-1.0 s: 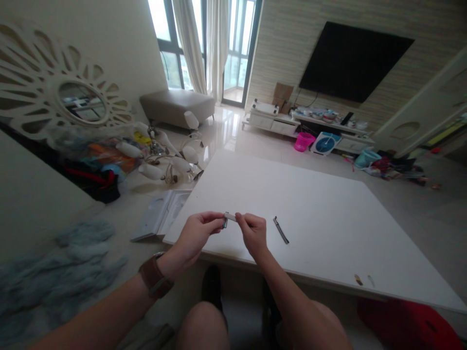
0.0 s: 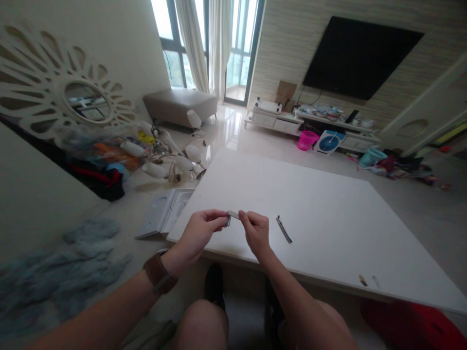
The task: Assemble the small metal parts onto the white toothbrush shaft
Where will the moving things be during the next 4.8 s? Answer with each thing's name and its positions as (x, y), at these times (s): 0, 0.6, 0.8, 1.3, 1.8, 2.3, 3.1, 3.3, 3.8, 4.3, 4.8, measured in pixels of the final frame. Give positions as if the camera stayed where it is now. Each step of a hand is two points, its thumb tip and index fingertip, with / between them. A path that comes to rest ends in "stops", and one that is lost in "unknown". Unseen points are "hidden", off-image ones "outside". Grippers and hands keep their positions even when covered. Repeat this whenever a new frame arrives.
white toothbrush: (239, 216) (241, 216) (235, 217) (234, 222) (236, 222) (241, 218) (246, 221) (244, 222) (245, 222) (255, 217) (250, 220)
razor cartridge with green strip: (228, 220) (227, 219) (227, 221) (226, 212) (228, 214) (231, 218) (232, 220) (231, 221) (231, 221) (243, 208) (234, 214)
left hand: (231, 218)/(230, 216) (231, 218)/(230, 217) (231, 221)/(231, 218) (229, 215)/(226, 212) (231, 217)/(228, 214) (234, 220)/(231, 217) (234, 219)/(230, 217) (234, 220)/(231, 219) (232, 218)/(230, 219) (221, 224)/(223, 213) (234, 223)/(230, 217)
right hand: (241, 212)/(248, 231) (243, 211)/(249, 230) (237, 213)/(242, 231) (237, 216)/(245, 234) (238, 218)/(240, 232) (243, 212)/(239, 227) (235, 215)/(232, 206) (233, 218)/(229, 212) (236, 216)/(237, 219) (248, 207)/(252, 213) (239, 212)/(245, 217)

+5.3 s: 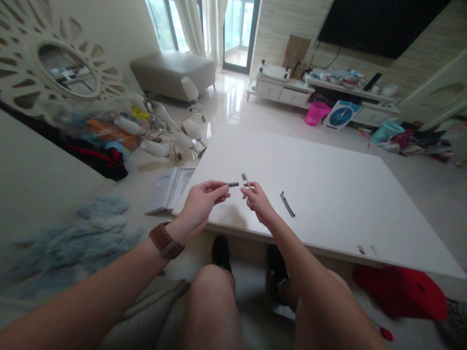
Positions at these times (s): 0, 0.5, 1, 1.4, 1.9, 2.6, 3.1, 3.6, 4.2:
white toothbrush: (250, 188) (257, 199) (253, 232) (249, 203) (250, 219) (230, 227) (225, 219) stops
right hand: (241, 188)/(244, 187) (261, 201)/(256, 202) (265, 231)/(256, 232) (256, 207)/(249, 205) (258, 221)/(250, 220) (236, 229)/(230, 229) (231, 221)/(226, 221) (229, 221)/(227, 222) (228, 218)/(230, 219)

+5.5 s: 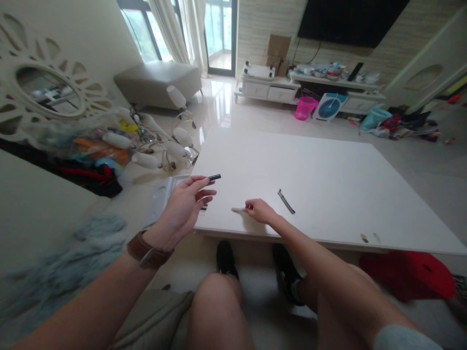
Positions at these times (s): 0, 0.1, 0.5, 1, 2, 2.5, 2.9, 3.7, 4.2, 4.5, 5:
white toothbrush: (245, 211) (240, 225) (236, 210) (245, 205) (274, 187) (262, 202) (251, 208) stops
razor cartridge with green strip: (215, 177) (206, 177) (230, 202) (223, 200) (239, 211) (246, 215) (249, 214) (284, 188) (312, 200) stops
left hand: (210, 180)/(206, 180) (202, 178)/(198, 176) (225, 195)/(224, 193) (225, 192)/(226, 189) (238, 206)/(234, 202) (243, 211)/(239, 207) (243, 213)/(240, 210) (229, 233)/(235, 228) (231, 253)/(232, 255) (244, 298)/(235, 291) (251, 331)/(237, 297)
right hand: (243, 211)/(246, 213) (240, 223)/(245, 225) (243, 213)/(241, 215) (251, 207)/(245, 207) (278, 191)/(272, 190) (265, 205)/(264, 203) (246, 208)/(250, 205) (280, 190)/(285, 190) (311, 202)/(314, 203) (300, 193)/(302, 194) (210, 218)/(206, 210)

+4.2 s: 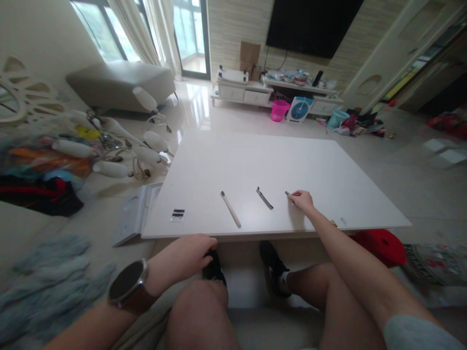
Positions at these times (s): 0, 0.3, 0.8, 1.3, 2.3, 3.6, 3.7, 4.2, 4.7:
metal and black razor handle: (264, 198) (264, 198) (264, 198) (264, 198) (264, 198) (264, 198) (263, 197) (253, 195) (214, 211)
black razor cartridge: (179, 211) (179, 211) (179, 211) (187, 212) (191, 216) hidden hidden hidden (220, 212)
clear plastic holder with spare cartridge: (177, 216) (177, 216) (177, 216) (183, 218) stops
left hand: (209, 256)/(211, 259) (224, 301)/(215, 296) (233, 333)/(218, 301) (233, 331)/(220, 299) (232, 324)/(220, 305) (231, 306)/(220, 299) (231, 303)/(220, 297) (240, 277)/(243, 260) (222, 224)/(213, 208)
right hand: (289, 196)/(291, 197) (277, 189)/(279, 189) (188, 224)/(183, 216) (190, 220)/(187, 219) (195, 219)/(195, 219) (262, 191)/(260, 192) (263, 194)/(264, 195) (251, 194)/(252, 196) (218, 219)/(221, 217)

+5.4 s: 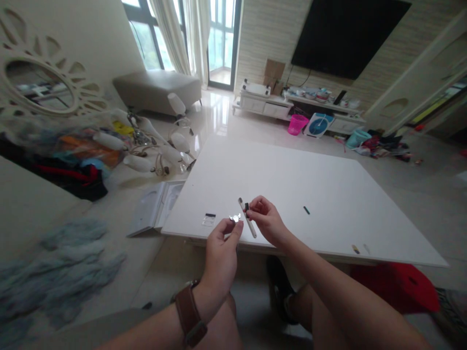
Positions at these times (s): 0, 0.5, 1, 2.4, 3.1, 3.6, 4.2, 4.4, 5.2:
metal and black razor handle: (236, 225) (238, 229) (239, 234) (239, 228) (239, 228) (239, 228) (243, 229) (241, 229) (235, 228)
black razor cartridge: (247, 207) (240, 212) (239, 212) (245, 211) (246, 211) (249, 213) (251, 215) (249, 214) (246, 213)
left hand: (244, 221)/(243, 231) (247, 224)/(244, 235) (244, 218)/(244, 227) (250, 221)/(250, 231) (249, 222)/(251, 234) (251, 223)/(253, 234) (253, 224)/(257, 232) (252, 223)/(254, 234) (252, 222)/(252, 232)
right hand: (247, 214)/(252, 209) (243, 213)/(246, 208) (248, 215)/(244, 211) (253, 212)/(240, 209) (254, 212)/(239, 212) (257, 216)/(243, 212) (259, 221)/(254, 217) (257, 216)/(247, 213) (251, 217)/(243, 211)

